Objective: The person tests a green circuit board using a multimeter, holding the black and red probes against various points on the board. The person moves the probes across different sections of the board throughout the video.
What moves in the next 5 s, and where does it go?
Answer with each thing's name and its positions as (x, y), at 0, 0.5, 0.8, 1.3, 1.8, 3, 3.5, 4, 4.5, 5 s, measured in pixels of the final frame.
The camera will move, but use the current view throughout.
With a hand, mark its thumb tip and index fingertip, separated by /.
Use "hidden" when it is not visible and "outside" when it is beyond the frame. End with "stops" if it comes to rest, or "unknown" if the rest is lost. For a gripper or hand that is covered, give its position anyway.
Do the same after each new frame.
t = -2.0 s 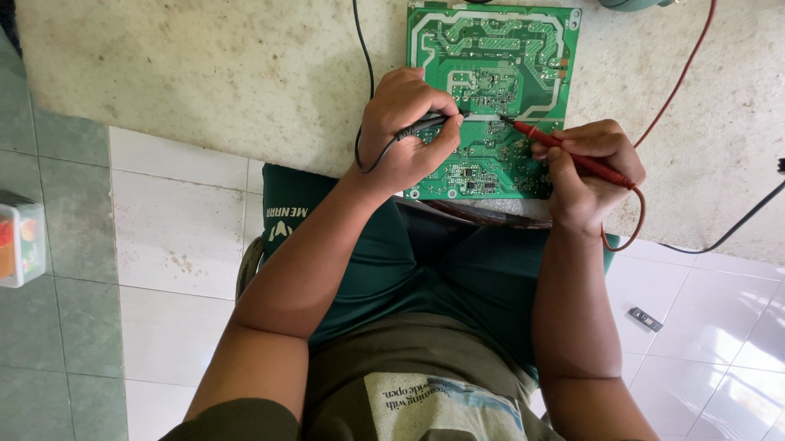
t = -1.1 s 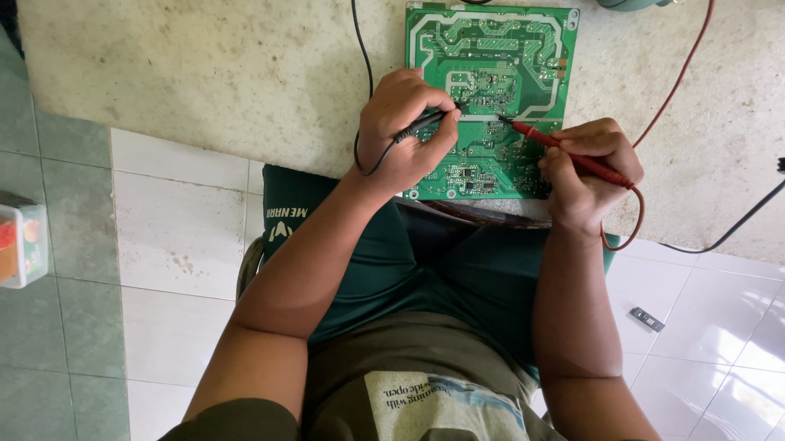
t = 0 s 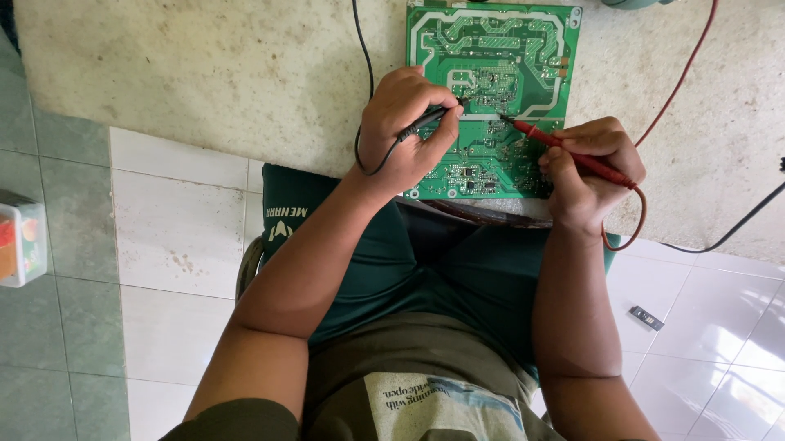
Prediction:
black multimeter probe: (432, 116) (432, 116) (433, 116) (433, 115) (433, 115) (433, 116) (432, 116) (433, 116) (451, 139) (455, 139)
left hand: (459, 107)/(455, 111) (459, 108)/(455, 112) (459, 108)/(455, 112) (460, 108)/(456, 112) (460, 108)/(456, 111) (459, 109)/(455, 113) (459, 109)/(456, 110) (459, 109)/(456, 112) (483, 134)/(478, 132) (485, 136)/(481, 130)
right hand: (558, 144)/(571, 158) (558, 145)/(571, 157) (557, 145)/(570, 158) (557, 144)/(570, 157) (557, 144)/(571, 155) (566, 156)/(580, 165) stops

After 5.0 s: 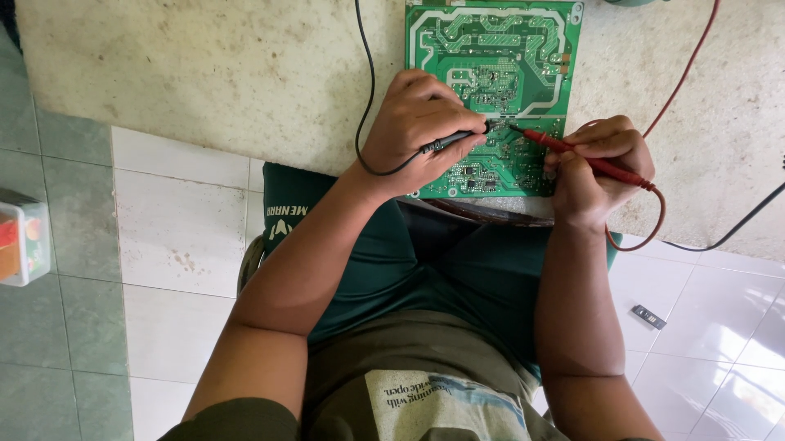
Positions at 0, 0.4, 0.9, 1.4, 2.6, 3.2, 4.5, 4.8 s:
left hand: (486, 135)/(482, 128) (484, 134)/(480, 128) (484, 133)/(481, 128) (484, 132)/(480, 128) (480, 124)/(476, 123) stops

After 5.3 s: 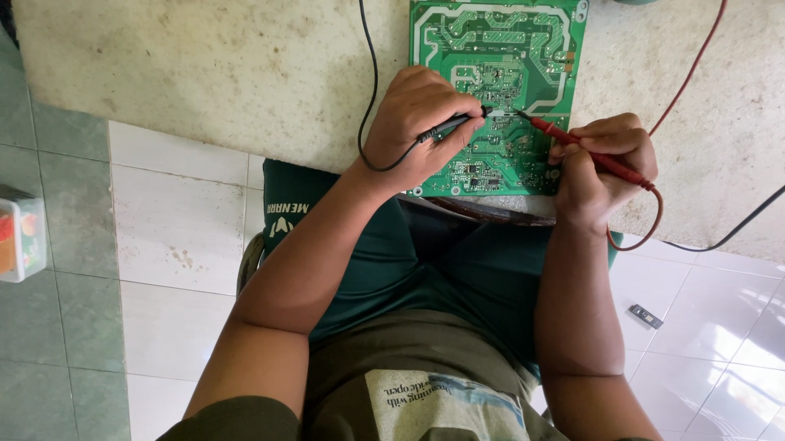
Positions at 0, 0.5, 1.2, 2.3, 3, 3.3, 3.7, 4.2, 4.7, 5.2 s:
black multimeter probe: (454, 123) (454, 121) (452, 119) (453, 120) (453, 120) (454, 120) (453, 120) (428, 114) stops
left hand: (485, 117)/(478, 121) (484, 117)/(478, 118) (481, 117)/(476, 115) (482, 117)/(478, 114) (482, 115)/(478, 113) (482, 115)/(478, 113) (482, 115)/(479, 113) (460, 104)/(455, 105) (453, 104)/(451, 110) (454, 101)/(449, 109)

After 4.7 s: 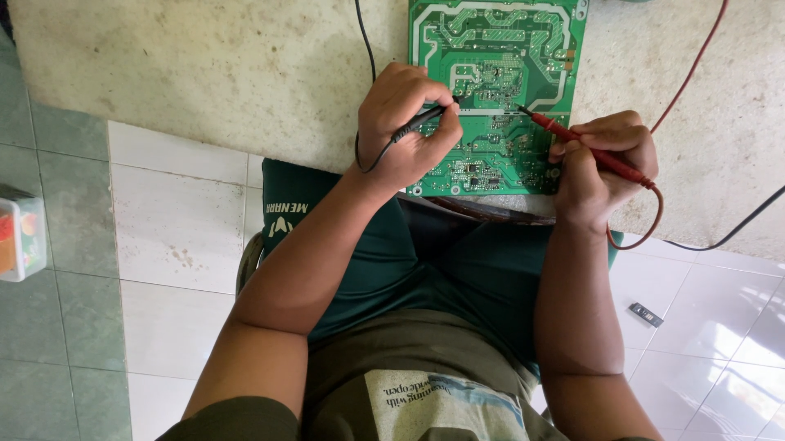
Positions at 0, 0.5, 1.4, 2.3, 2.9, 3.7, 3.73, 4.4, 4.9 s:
black multimeter probe: (426, 116) (427, 114) (428, 113) (430, 114) (430, 113) (410, 111) stops
left hand: (452, 103)/(450, 109) (453, 100)/(448, 108) (453, 99)/(449, 109) (456, 99)/(452, 109) (456, 100)/(452, 108) (439, 96)/(435, 104) stops

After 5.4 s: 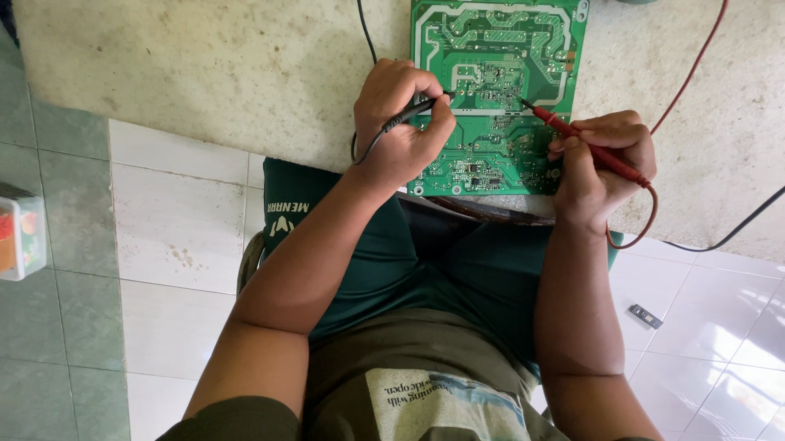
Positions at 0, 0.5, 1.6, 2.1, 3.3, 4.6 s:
red multimeter probe: (584, 142) (591, 137) (573, 126) stops
right hand: (576, 140)/(588, 147) (584, 141)/(601, 145) (567, 124)/(576, 131) stops

